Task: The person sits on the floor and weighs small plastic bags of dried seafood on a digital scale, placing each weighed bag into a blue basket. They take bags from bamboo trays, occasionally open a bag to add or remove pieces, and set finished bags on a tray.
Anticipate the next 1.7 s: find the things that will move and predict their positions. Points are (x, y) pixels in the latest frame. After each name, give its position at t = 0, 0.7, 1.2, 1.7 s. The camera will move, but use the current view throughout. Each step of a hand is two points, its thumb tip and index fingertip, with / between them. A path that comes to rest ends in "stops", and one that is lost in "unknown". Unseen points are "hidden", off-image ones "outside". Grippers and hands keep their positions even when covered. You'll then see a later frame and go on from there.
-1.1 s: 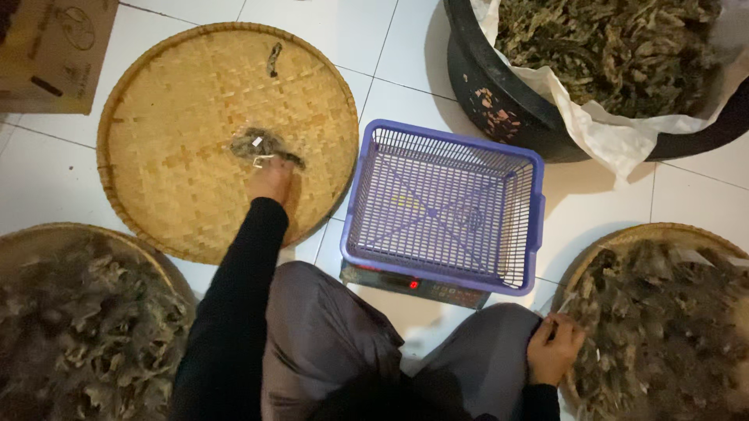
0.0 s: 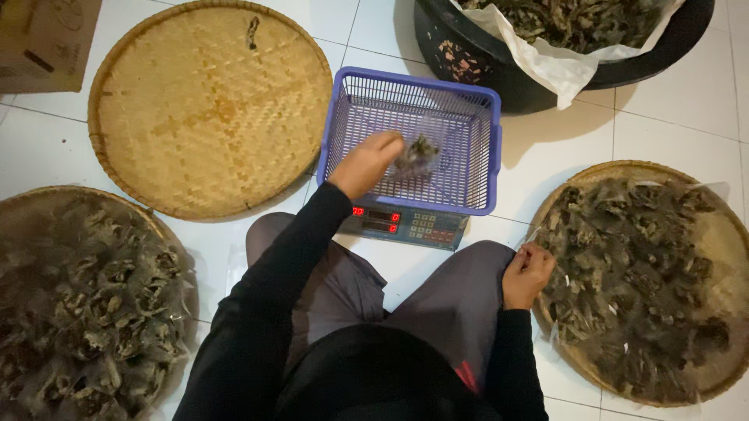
small plastic bag of dried seafood: (418, 153) (414, 187) stops
left hand: (390, 157)/(400, 147) (384, 205)/(392, 199) (313, 186)/(302, 171) (256, 193)/(238, 186)
right hand: (523, 250)/(525, 245) (522, 248)/(524, 245) (533, 254)/(535, 249) (529, 239)/(535, 230)

